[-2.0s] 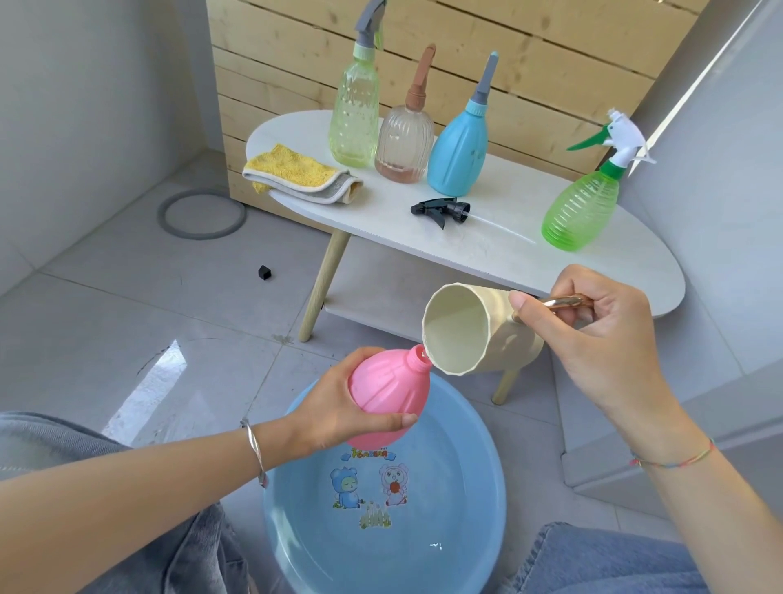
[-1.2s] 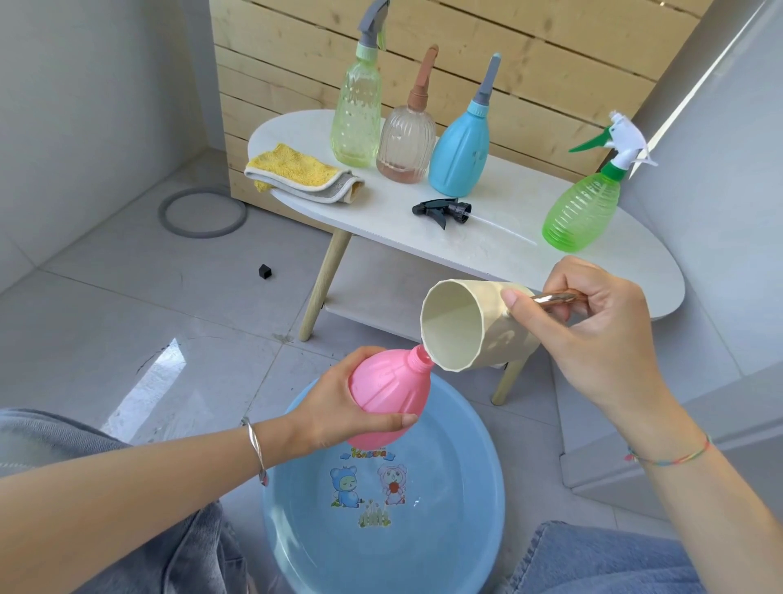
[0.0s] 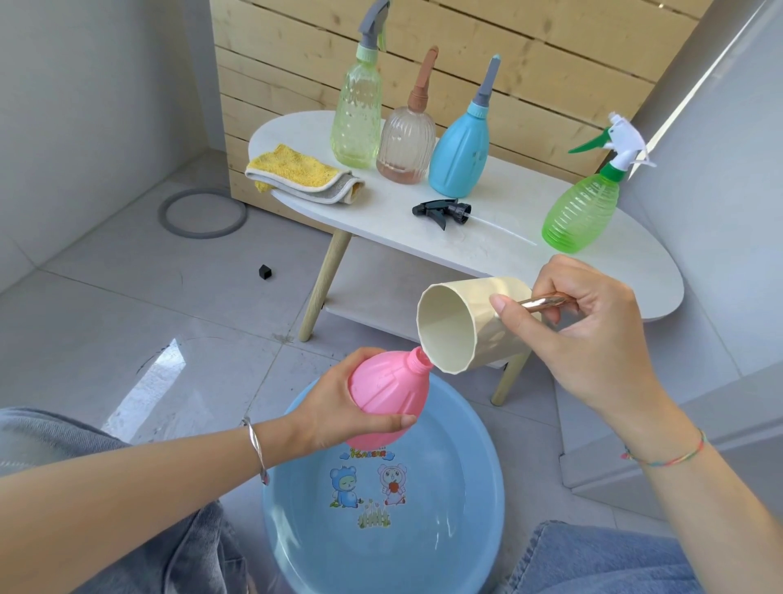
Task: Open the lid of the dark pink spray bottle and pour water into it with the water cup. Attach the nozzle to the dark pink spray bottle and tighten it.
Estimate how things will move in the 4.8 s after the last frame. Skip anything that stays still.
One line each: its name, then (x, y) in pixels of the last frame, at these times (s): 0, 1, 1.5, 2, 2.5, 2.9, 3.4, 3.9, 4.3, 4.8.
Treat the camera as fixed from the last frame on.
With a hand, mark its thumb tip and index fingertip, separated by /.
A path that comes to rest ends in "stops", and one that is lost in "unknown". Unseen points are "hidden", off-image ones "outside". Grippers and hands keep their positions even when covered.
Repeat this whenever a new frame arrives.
dark pink spray bottle: (389, 396) (390, 385) (462, 276) (506, 231) (492, 210) (446, 179) (436, 175) (469, 200) (470, 198) (470, 192)
black spray nozzle: (442, 212) (442, 212) (442, 212) (442, 212) (442, 212) (442, 212) (461, 200) (588, 9) (581, 14) (545, 66)
cream cup with metal ring handle: (475, 323) (488, 307) (625, 219) (649, 216) (633, 221) (673, 96) stops
left hand: (410, 423)/(395, 358) (414, 412)/(396, 348) (497, 301)/(465, 241) (541, 246)/(505, 198) (526, 215)/(484, 177) (480, 180)/(434, 149) (465, 180)/(426, 147) (501, 207)/(465, 175) (500, 205)/(467, 173) (501, 199)/(466, 169)
right hand: (498, 294)/(548, 324) (529, 276)/(577, 311) (672, 239)/(690, 265) (671, 255)/(668, 281) (655, 258)/(651, 270) (527, 184)/(536, 173) (458, 205)/(466, 214) (566, 41)/(571, 34) (557, 41)/(571, 23) (526, 89)/(536, 74)

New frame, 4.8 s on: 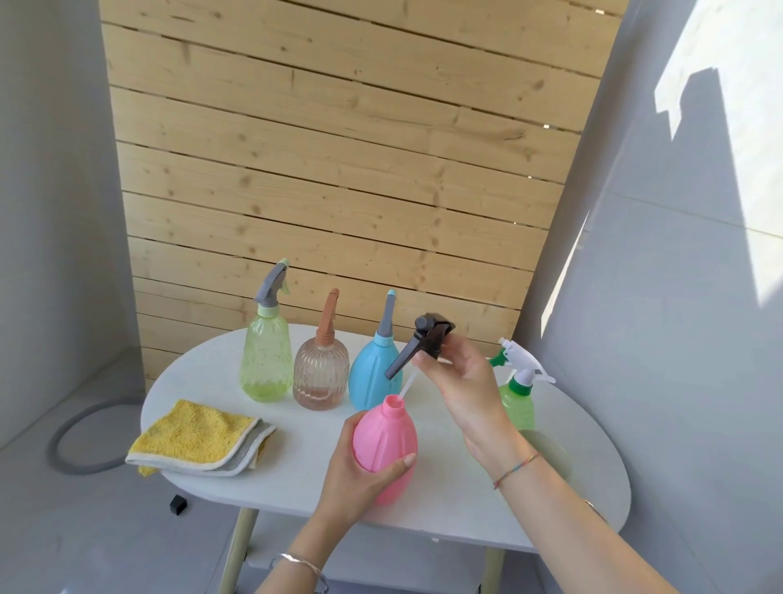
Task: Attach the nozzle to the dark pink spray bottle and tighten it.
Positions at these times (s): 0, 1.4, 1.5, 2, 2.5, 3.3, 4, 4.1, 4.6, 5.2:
black spray nozzle: (427, 336) (386, 372) (386, 371) (402, 374) (397, 390) (402, 375) (403, 376) (408, 381) (409, 381) (410, 387)
right hand: (415, 355)/(421, 338) (367, 409)/(390, 383) (376, 417)/(394, 377) (411, 362)/(440, 335) (448, 369)/(415, 370) (416, 386)/(415, 376) (443, 327)/(414, 335) (467, 342)/(435, 345) (397, 390)/(397, 369) (393, 391)/(396, 375)

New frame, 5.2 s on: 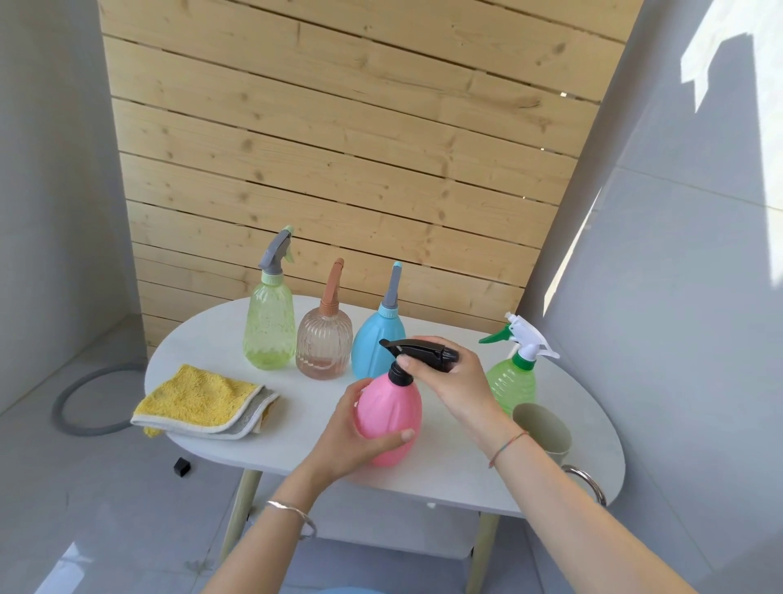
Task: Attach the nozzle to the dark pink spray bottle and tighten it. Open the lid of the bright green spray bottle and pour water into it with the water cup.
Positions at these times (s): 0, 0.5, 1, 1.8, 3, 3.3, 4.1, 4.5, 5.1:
dark pink spray bottle: (389, 416) (388, 417) (395, 421) (427, 418) (435, 359) (437, 359) hidden hidden hidden
black spray nozzle: (417, 356) (419, 355) (423, 365) (437, 354) (450, 303) stops
bright green ribbed spray bottle: (509, 387) (509, 387) (509, 387) (509, 387) (509, 387) (509, 387) (479, 352) (483, 409) (509, 412)
white and green spray nozzle: (526, 339) (526, 339) (526, 339) (526, 339) (526, 339) (526, 339) (513, 290) (506, 272) (536, 240)
left hand: (410, 435)/(379, 380) (403, 439)/(383, 385) (397, 432)/(372, 389) (394, 403)/(408, 391) (383, 341)/(362, 323) (384, 341)/(364, 322) (507, 380)/(444, 306) (520, 399)/(471, 334) (486, 370)/(476, 358)
right hand: (399, 361)/(403, 344) (392, 373)/(396, 359) (400, 412)/(404, 356) (421, 412)/(438, 368) (422, 361)/(455, 326) (423, 362)/(459, 328) (502, 303)/(509, 312) (482, 321)/(483, 304) (541, 298)/(497, 290)

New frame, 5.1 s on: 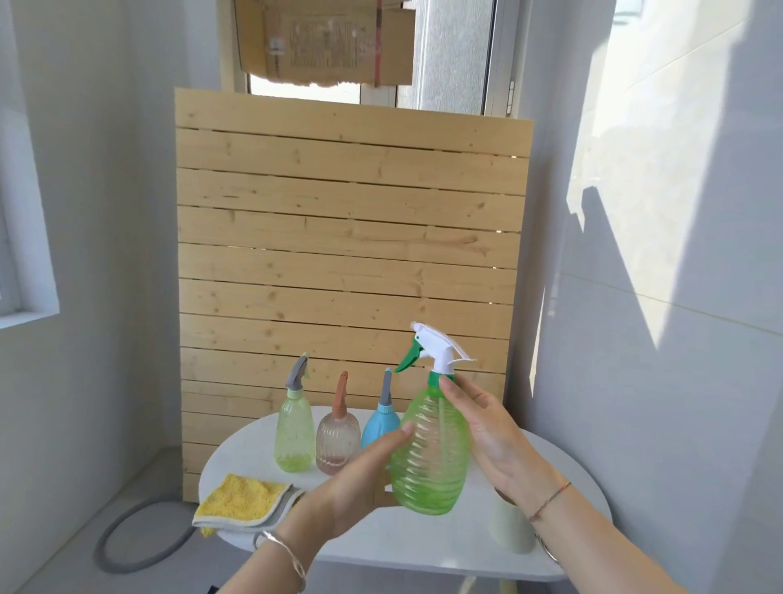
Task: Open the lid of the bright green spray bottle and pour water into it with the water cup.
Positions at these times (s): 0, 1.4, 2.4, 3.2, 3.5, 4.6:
cream cup with metal ring handle: (511, 524) (511, 524) (511, 524) (533, 521) (518, 576) outside
bright green ribbed spray bottle: (431, 448) (379, 496) (366, 524) outside outside outside
white and green spray nozzle: (437, 352) (473, 303) (389, 493) stops
left hand: (419, 427)/(429, 427) (383, 465)/(391, 455) (374, 502)/(366, 481) outside outside outside
right hand: (438, 382)/(422, 381) (466, 316)/(459, 312) (446, 462)/(441, 458) (582, 526)/(581, 555) (561, 566)/outside outside

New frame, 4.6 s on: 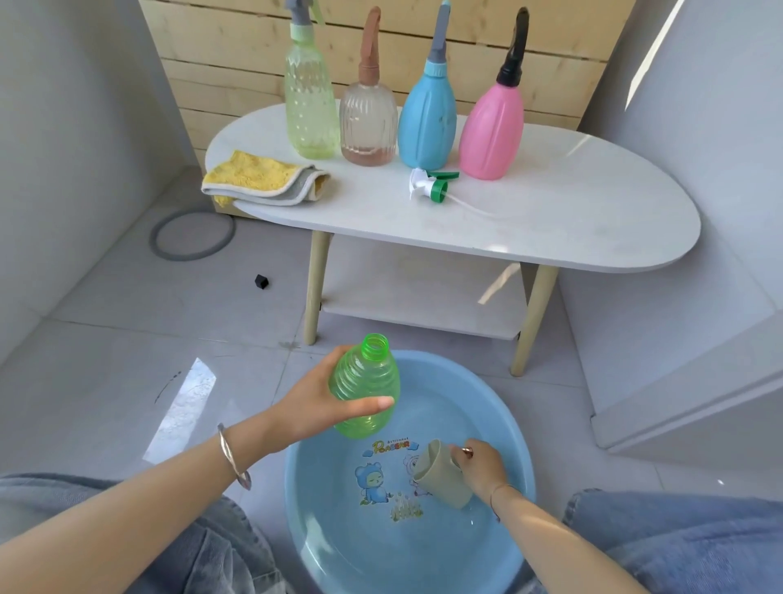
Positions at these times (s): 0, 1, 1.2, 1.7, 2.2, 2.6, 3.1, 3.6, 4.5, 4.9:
cream cup with metal ring handle: (443, 474) (459, 336) (478, 310) (475, 313) (469, 325) (467, 333) (466, 338) (469, 342) (468, 348) (468, 350)
bright green ribbed spray bottle: (365, 387) (357, 321) (366, 332) (377, 350) (382, 360) (383, 368) (384, 374) (386, 377) (387, 384) (389, 388)
left hand: (390, 404)/(376, 354) (393, 334)/(362, 295) (395, 354)/(371, 305) (406, 384)/(382, 331) (412, 397)/(387, 340) (411, 406)/(385, 351) (412, 412)/(386, 353) (410, 413)/(387, 356) (412, 422)/(388, 361) (412, 424)/(389, 366)
right hand: (452, 447)/(470, 461) (510, 317)/(526, 340) (535, 282)/(572, 308) (541, 270)/(570, 292) (520, 283)/(547, 303) (508, 291)/(539, 310) (509, 294)/(538, 315) (505, 298)/(536, 316) (503, 303)/(536, 320) (501, 308)/(531, 325)

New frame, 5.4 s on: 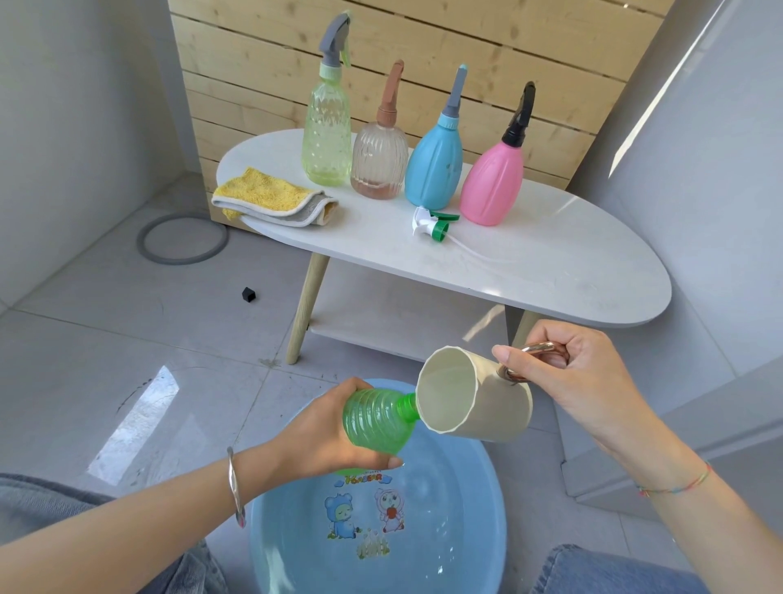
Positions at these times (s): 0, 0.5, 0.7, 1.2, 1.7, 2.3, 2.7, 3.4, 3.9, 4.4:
cream cup with metal ring handle: (473, 394) (474, 395) (473, 396) (473, 397) (473, 397) (472, 398) (471, 398) (469, 397) (466, 390) (461, 381)
bright green ribbed spray bottle: (378, 421) (378, 425) (379, 426) (378, 429) (378, 431) stops
left hand: (399, 463)/(380, 401) (399, 465)/(382, 404) (398, 468)/(381, 405) (396, 470)/(381, 408) (401, 474)/(380, 412) stops
right hand: (487, 351)/(527, 377) (489, 353)/(525, 375) (489, 353)/(526, 377) (485, 354)/(520, 374) (481, 358)/(523, 376) (478, 358)/(519, 377) (476, 361)/(519, 379) (474, 365)/(514, 376) (475, 363)/(515, 376) (469, 365)/(507, 378)

